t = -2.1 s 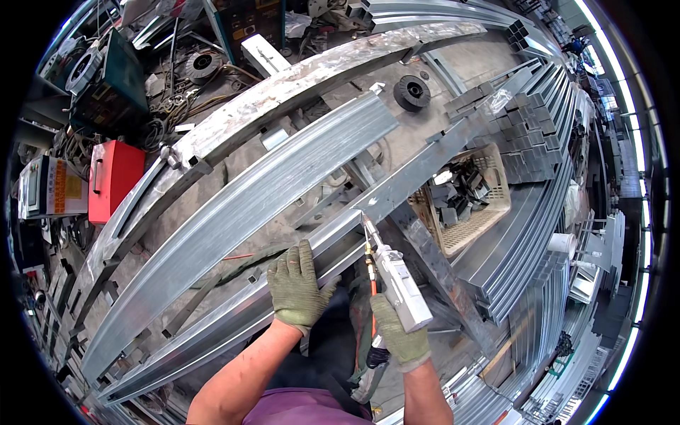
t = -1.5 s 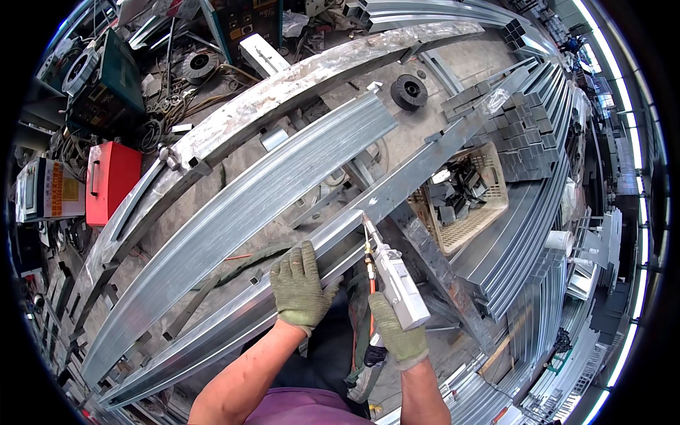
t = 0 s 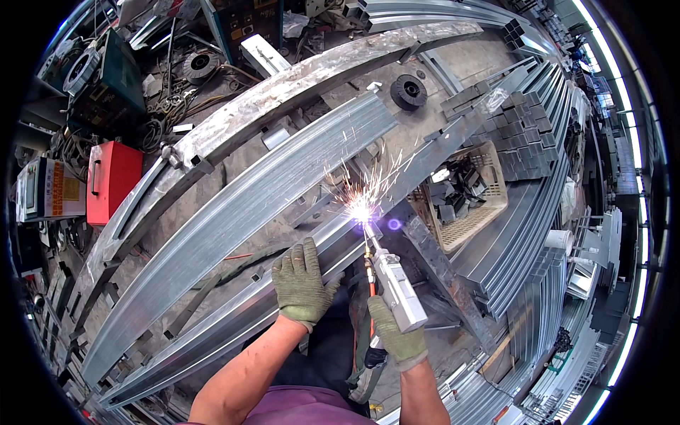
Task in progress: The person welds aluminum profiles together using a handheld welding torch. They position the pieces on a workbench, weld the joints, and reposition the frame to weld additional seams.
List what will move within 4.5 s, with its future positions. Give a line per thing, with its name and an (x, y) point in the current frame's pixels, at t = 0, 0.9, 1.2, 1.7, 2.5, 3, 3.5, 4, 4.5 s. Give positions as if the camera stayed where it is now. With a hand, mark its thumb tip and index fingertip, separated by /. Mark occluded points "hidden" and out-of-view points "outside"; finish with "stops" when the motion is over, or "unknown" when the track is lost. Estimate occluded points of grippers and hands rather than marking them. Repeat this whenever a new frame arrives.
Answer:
handheld welding torch: (395, 285) (434, 299) (429, 281) (325, 278) (227, 344) (190, 397) outside outside outside
metal-handled hammer: (147, 187) (147, 187) (147, 187) (147, 187) (147, 187) (147, 187) (147, 187) (174, 181) hidden
left hand: (341, 276)/(307, 241) (343, 277)/(311, 237) (314, 278)/(296, 243) (229, 367)/(206, 366) (242, 382)/(235, 369) (235, 393)/(231, 380) (190, 413)/(188, 407) (198, 413)/(199, 408) (193, 406)/(192, 402)
right hand: (372, 304)/(378, 287) (409, 319)/(412, 314) (407, 307)/(406, 300) (306, 314)/(297, 303) (246, 365)/(235, 351) (200, 414)/(187, 410) (173, 366)/(167, 347) (169, 155)/(184, 171) (114, 234)/(132, 227)

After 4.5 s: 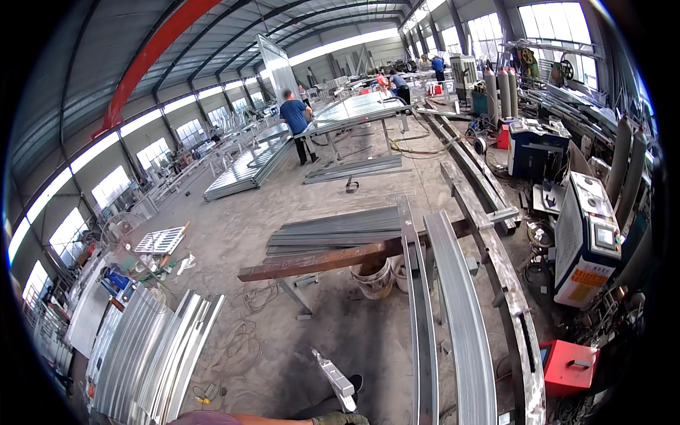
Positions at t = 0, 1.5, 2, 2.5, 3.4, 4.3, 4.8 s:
handheld welding torch: (337, 379) (301, 317) (320, 330) (331, 329) (339, 318) (340, 287) (380, 284)
small metal end cap: hidden hidden hidden (441, 339) (417, 359) hidden hidden
left hand: (362, 419)/(367, 424) (338, 325)/(334, 332) (345, 346)/(347, 348) (347, 345)/(353, 346) (357, 329)/(357, 333) (348, 299)/(349, 302) (378, 300)/(377, 302)
right hand: outside (473, 342)/(485, 353) (387, 306)/(388, 307) (416, 362)/(425, 365) (418, 365)/(421, 369) (363, 321)/(367, 322) (385, 307)/(389, 307)

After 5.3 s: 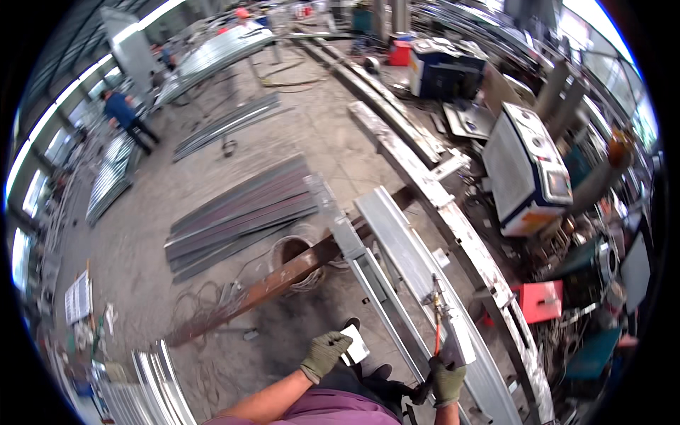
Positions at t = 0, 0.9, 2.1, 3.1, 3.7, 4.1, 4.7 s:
handheld welding torch: (455, 331) (448, 317) hidden hidden (432, 286) stops
small metal end cap: (354, 344) (363, 254) hidden (374, 258) (365, 259) stops
left hand: (350, 341)/(350, 341) (364, 267)/(360, 255) (374, 275)/(369, 263) (370, 268)/(369, 258) (363, 269)/(357, 259) (361, 272)/(352, 264) (363, 274)/(355, 260)
right hand: (435, 361)/(440, 357) (427, 353)/(433, 354) (419, 314)/(437, 316) (399, 300)/(410, 299) (393, 312)/(398, 311) (393, 316)/(398, 311) (392, 311)/(401, 298)

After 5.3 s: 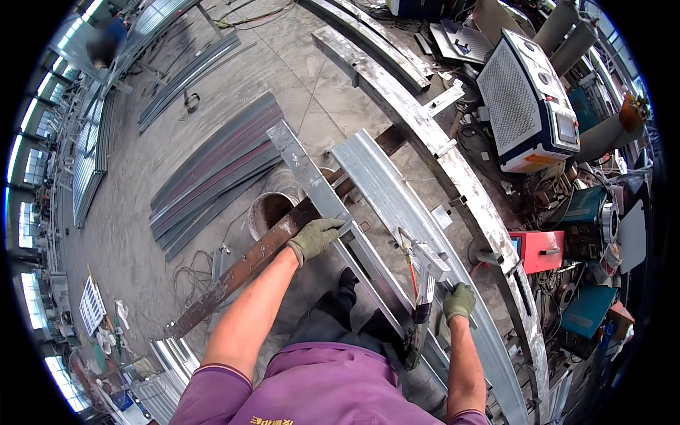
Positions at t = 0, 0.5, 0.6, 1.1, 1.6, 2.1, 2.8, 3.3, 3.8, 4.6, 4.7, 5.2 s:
metal-handled hammer: (452, 290) (500, 284) (484, 278) (373, 246) (366, 250) (484, 285) (457, 280) stops
left hand: (341, 233)/(347, 224) (349, 234)/(349, 223) (349, 234)/(350, 224) (340, 246)/(354, 224) (357, 248)/(356, 226) (348, 241)/(343, 224) (354, 251)/(342, 226) stops
right hand: (448, 293)/(455, 290) (491, 300)/(489, 304) (474, 301)/(468, 301) (378, 262)/(386, 259) (371, 269)/(378, 271) (473, 309)/(477, 309) (457, 291)/(464, 286) (382, 272)/(392, 250) (380, 276)/(381, 264) stops

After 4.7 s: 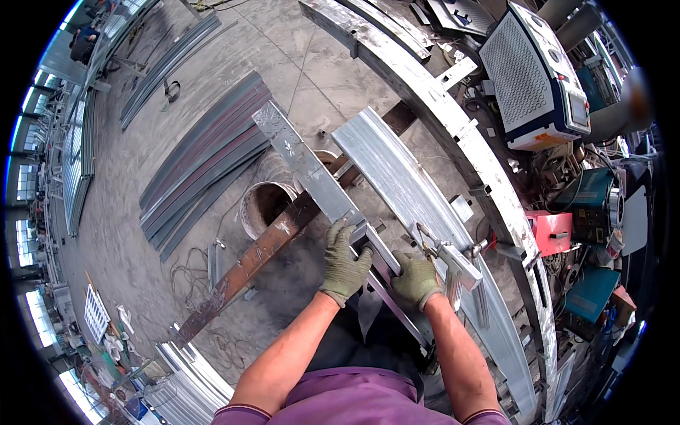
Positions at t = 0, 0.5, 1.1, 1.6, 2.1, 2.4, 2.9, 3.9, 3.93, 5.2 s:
right hand: (396, 276)/(396, 258) (394, 275)/(396, 260) (395, 276)/(395, 258) (394, 276)/(394, 255) (395, 278)/(397, 255) (395, 279)/(399, 257) (394, 283)/(400, 258) stops

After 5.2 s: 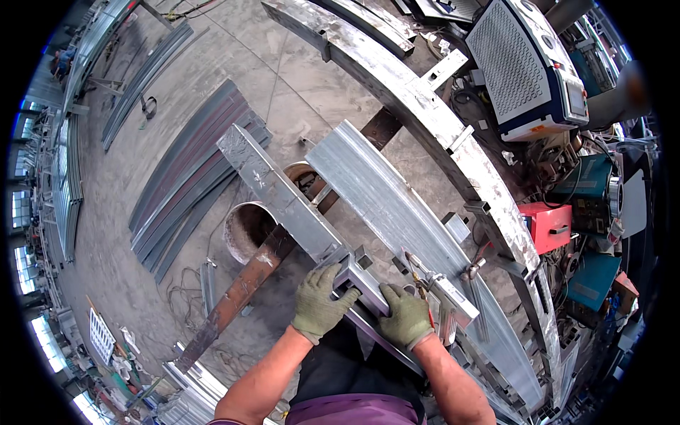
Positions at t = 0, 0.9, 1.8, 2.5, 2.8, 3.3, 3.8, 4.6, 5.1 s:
handheld welding torch: (452, 299) (452, 299) (452, 299) (449, 328) (395, 351) (382, 349) (381, 347) stops
left hand: (356, 294)/(339, 265) (356, 286)/(337, 259) (359, 284)/(338, 257) stops
right hand: (384, 317)/(384, 286) (380, 307)/(386, 279) (451, 350)/(471, 333) (429, 342)/(434, 331) (375, 364)/(385, 348) (361, 360)/(372, 348) (360, 359)/(370, 347) (355, 358)/(369, 339) (352, 360)/(365, 346)

